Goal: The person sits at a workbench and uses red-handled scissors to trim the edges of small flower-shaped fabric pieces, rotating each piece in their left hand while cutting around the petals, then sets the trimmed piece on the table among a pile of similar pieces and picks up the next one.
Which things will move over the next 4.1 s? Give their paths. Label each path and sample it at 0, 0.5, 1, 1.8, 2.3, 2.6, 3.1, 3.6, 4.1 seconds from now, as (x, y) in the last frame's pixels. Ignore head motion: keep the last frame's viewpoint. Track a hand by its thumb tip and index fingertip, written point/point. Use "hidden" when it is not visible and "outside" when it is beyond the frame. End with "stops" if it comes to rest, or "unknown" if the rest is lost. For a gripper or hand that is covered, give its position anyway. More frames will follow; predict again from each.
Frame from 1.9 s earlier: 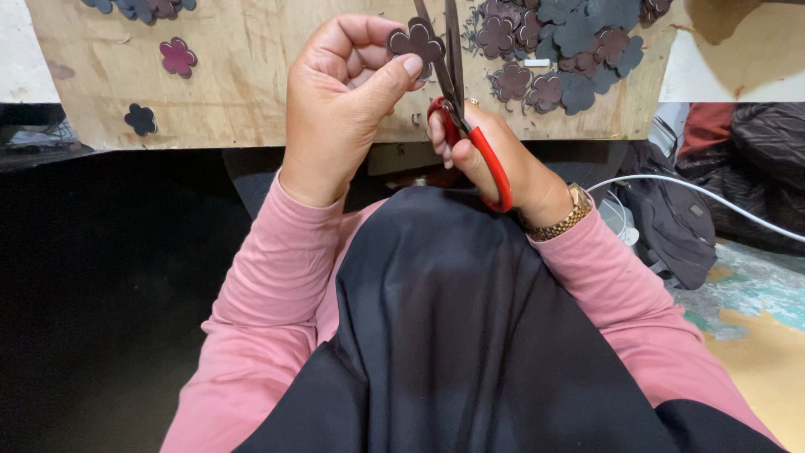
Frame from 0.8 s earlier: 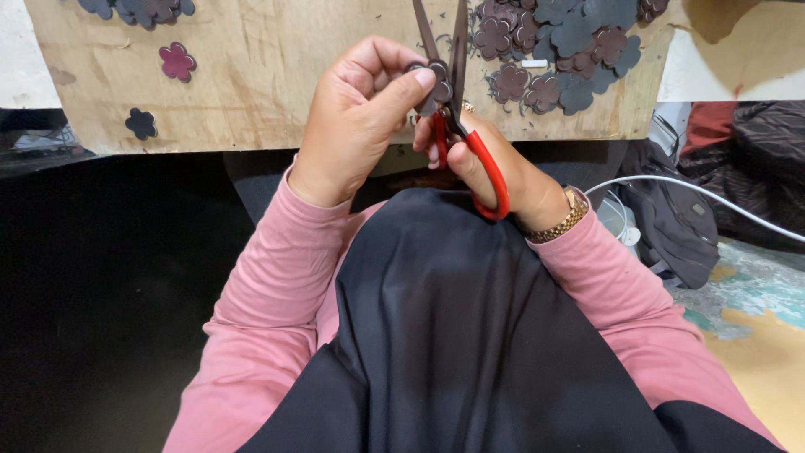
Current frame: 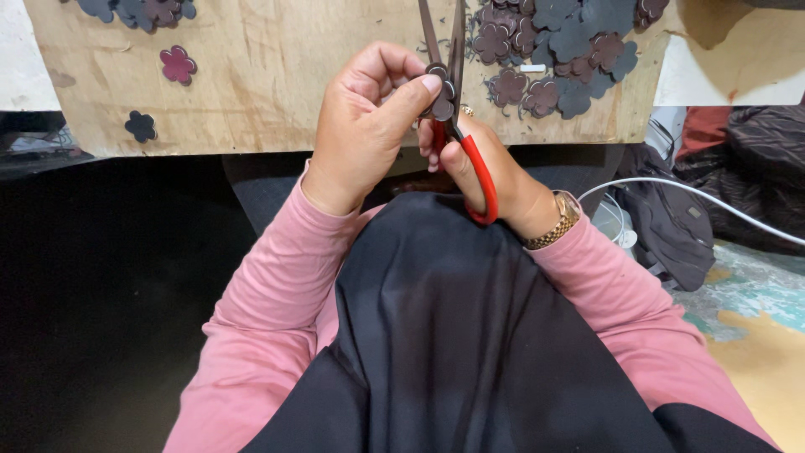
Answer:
dark brown flower-shaped piece: (438, 91) (443, 85) (442, 83) (425, 80) (401, 72) (396, 68) (408, 57) (418, 48) (420, 47)
left hand: (431, 82)/(426, 79) (435, 75)/(428, 72) (434, 76)/(429, 73) (416, 73)/(412, 64) (409, 72)/(413, 55) (402, 77)/(407, 53) (411, 67)/(403, 47) (423, 65)/(389, 34) (425, 63)/(388, 37)
right hand: (452, 155)/(423, 139) (450, 151)/(423, 136) (451, 145)/(430, 143) (442, 143)/(438, 150) (439, 162)/(425, 143) (437, 160)/(423, 142) (434, 160)/(420, 143) (445, 154)/(418, 136) (440, 145)/(418, 134)

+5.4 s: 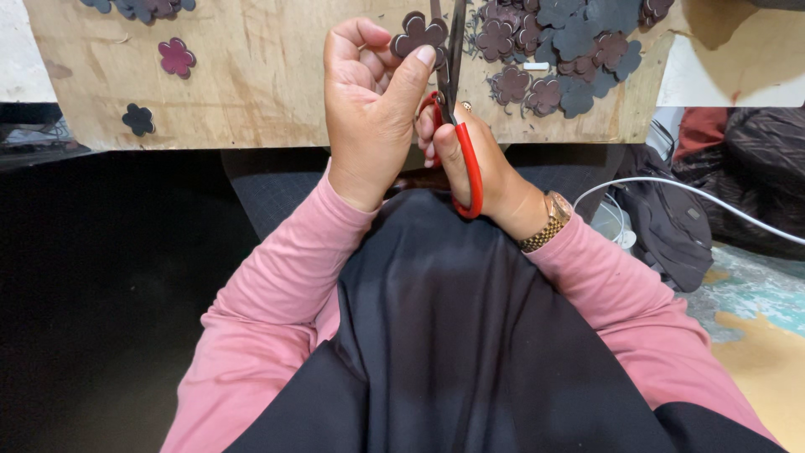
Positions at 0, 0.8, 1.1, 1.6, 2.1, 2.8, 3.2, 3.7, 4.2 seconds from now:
red-handled scissors: (448, 101) (445, 107) (444, 110) (438, 116) (433, 121) (429, 121) (451, 106) (520, 65) (540, 58)
dark brown flower-shaped piece: (419, 39) (409, 44) (407, 51) (403, 61) (399, 71) (399, 78) (398, 68) (433, 82) (436, 85)
left hand: (422, 53)/(386, 33) (411, 58)/(373, 31) (406, 61)/(370, 30) (401, 72)/(366, 37) (390, 78)/(353, 44) (388, 86)/(354, 51) (390, 78)/(364, 41) (414, 81)/(420, 77) (429, 92)/(429, 73)
right hand: (446, 132)/(425, 135) (445, 145)/(430, 150) (445, 146)/(431, 156) (443, 155)/(438, 164) (444, 164)/(445, 174) (439, 174)/(438, 171) (466, 153)/(440, 153) (452, 106)/(464, 86) (466, 93)/(482, 76)

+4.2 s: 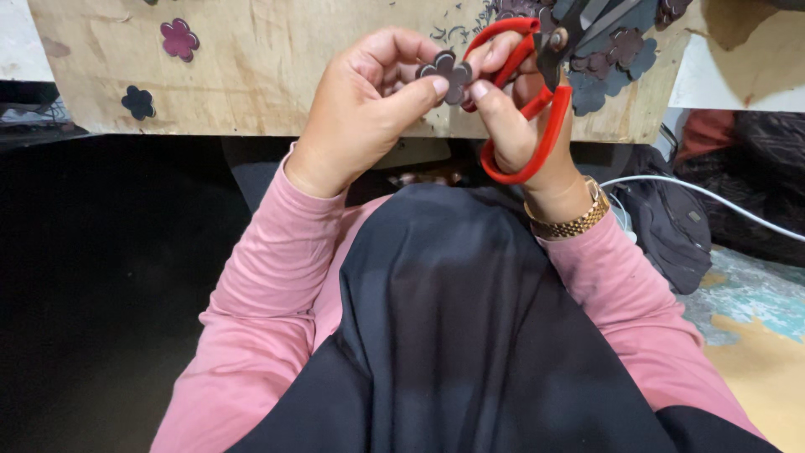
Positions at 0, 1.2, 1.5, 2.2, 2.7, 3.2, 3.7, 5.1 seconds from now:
red-handled scissors: (553, 53) (464, 107) (465, 104) (464, 108) (464, 106) (471, 98) (465, 103) (459, 109)
dark brown flower-shaped piece: (445, 77) (443, 80) (448, 75) (453, 79) (456, 76) (435, 60) (424, 49) (442, 86)
left hand: (438, 84)/(439, 64) (439, 83)/(433, 57) (438, 67)/(429, 58) (441, 74)/(431, 67) (444, 71)/(433, 64) (433, 64)/(427, 37) (423, 59)/(426, 42) (436, 80)/(423, 69)
right hand: (476, 87)/(493, 70) (436, 157)/(435, 119) (442, 158)/(432, 120) (463, 148)/(432, 135) (464, 137)/(432, 131) (470, 133)/(435, 113) (461, 142)/(429, 101) (447, 153)/(432, 121)

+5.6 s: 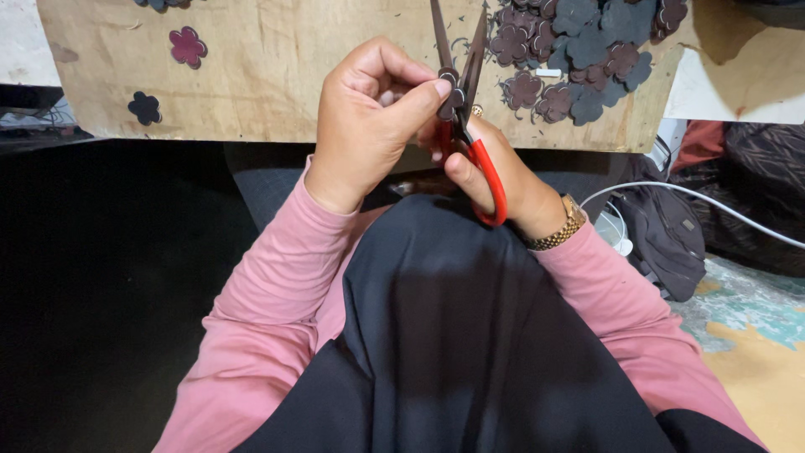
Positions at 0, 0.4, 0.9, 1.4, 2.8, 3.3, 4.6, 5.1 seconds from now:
red-handled scissors: (459, 121) (461, 121) (465, 117) (466, 114) (461, 114) (464, 106) (462, 114) (467, 104)
dark brown flower-shaped piece: (449, 94) (454, 94) (461, 85) (460, 79) (449, 86) (429, 77) (440, 68) (457, 63)
left hand: (441, 84)/(425, 84) (445, 84)/(426, 84) (452, 77)/(433, 82) (452, 71)/(433, 76) (440, 79)/(424, 70) (437, 76)/(422, 36) (444, 63)/(432, 56) (452, 65)/(442, 62)
right hand: (453, 166)/(428, 138) (459, 165)/(431, 140) (463, 147)/(436, 137) (464, 144)/(440, 139) (459, 149)/(443, 145) (466, 141)/(440, 136) (459, 159)/(428, 118) (462, 138)/(433, 120)

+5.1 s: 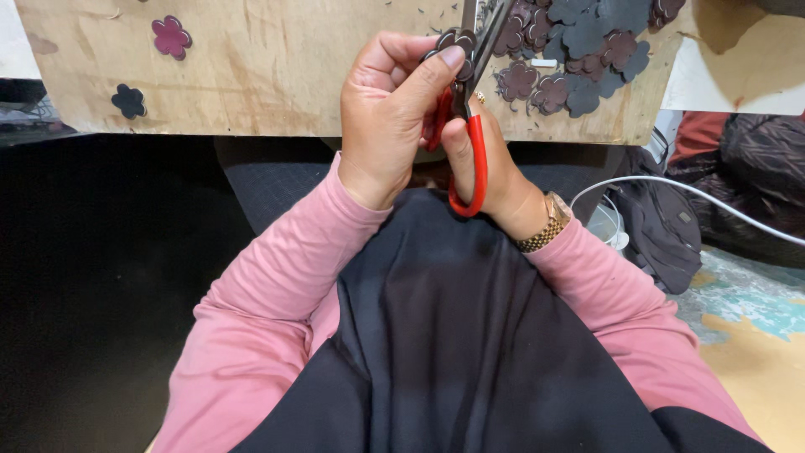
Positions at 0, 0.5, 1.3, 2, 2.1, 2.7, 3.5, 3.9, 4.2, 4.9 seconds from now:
red-handled scissors: (460, 96) (457, 93) (457, 91) (456, 93) (456, 94) (456, 99) (454, 98) (449, 100) stops
dark brown flower-shaped piece: (450, 53) (447, 57) (447, 51) (441, 53) (439, 54) (434, 53) (421, 50) (413, 50) (412, 50) (405, 47)
left hand: (446, 55)/(435, 52) (440, 61)/(425, 60) (440, 53)/(418, 57) (434, 54)/(417, 52) (434, 52)/(414, 50) (426, 51)/(411, 49) (424, 47)/(407, 38) (418, 49)/(405, 32) (416, 51)/(396, 7) (411, 54)/outside
right hand: (455, 130)/(426, 113) (449, 127)/(424, 100) (450, 123)/(425, 110) (456, 127)/(430, 120) (457, 129)/(430, 124) (456, 139)/(430, 127) (455, 138)/(436, 136) (457, 138)/(435, 141) (454, 140)/(437, 145) (448, 141)/(435, 149)

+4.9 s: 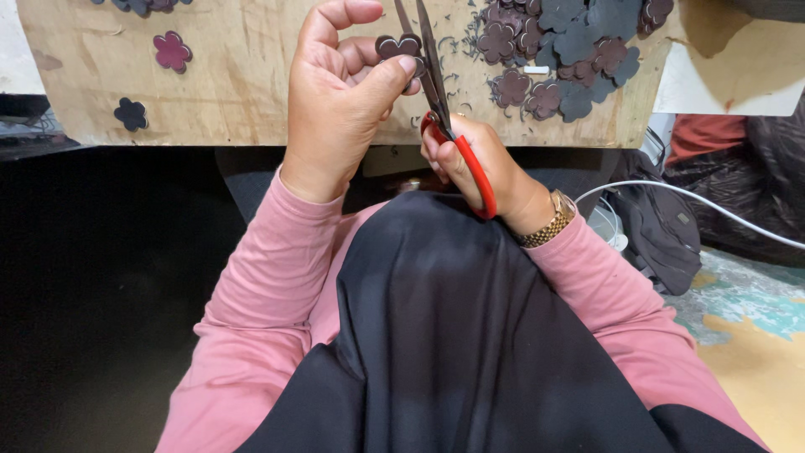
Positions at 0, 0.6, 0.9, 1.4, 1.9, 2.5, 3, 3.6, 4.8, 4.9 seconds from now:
dark brown flower-shaped piece: (400, 57) (403, 43) (405, 55) (410, 61) (413, 62) (408, 64) (401, 71) (397, 61) (414, 70) (415, 68)
left hand: (406, 64)/(374, 11) (401, 54)/(378, 7) (408, 62)/(372, 11) (414, 73)/(379, 19) (414, 74)/(381, 24) (409, 79)/(376, 24) (397, 81)/(365, 23) (387, 67)/(378, 53) (409, 78)/(394, 52) (408, 77)/(393, 51)
right hand: (444, 148)/(432, 156) (444, 146)/(433, 157) (442, 164)/(424, 143) (448, 164)/(421, 148) (452, 162)/(422, 143) (453, 164)/(427, 148) (443, 170)/(437, 162) (442, 174)/(424, 154) (446, 174)/(421, 146) (446, 169)/(426, 152)

